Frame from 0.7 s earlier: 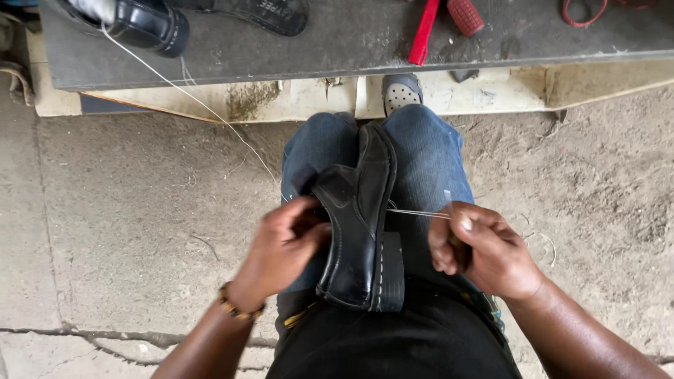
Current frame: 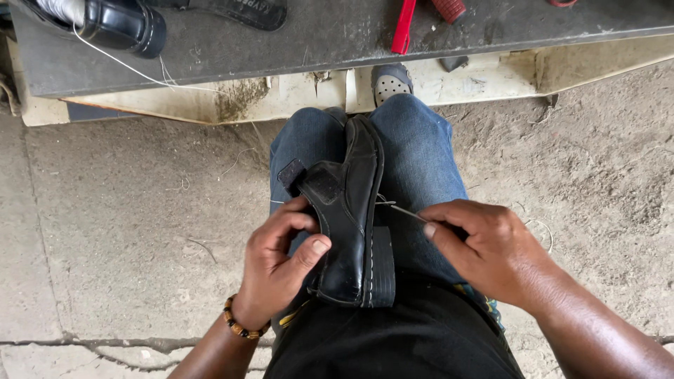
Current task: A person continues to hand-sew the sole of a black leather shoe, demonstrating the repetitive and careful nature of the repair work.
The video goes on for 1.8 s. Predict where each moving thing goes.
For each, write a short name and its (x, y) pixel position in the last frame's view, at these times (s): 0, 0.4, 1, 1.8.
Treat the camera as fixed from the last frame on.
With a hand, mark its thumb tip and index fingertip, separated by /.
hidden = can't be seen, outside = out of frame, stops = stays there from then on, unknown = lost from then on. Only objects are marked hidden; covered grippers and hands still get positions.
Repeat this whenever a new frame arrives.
sewing awl: (423, 220) (410, 204) (405, 210) (393, 204)
white thread: (274, 201) (254, 173) (253, 165) (257, 164)
left hand: (326, 245)/(320, 239) (337, 235)/(311, 248) (330, 233)/(304, 248) (304, 244)/(293, 271)
right hand: (430, 232)/(422, 222) (413, 215)/(403, 203) (411, 220)/(400, 211) (384, 218)/(412, 237)

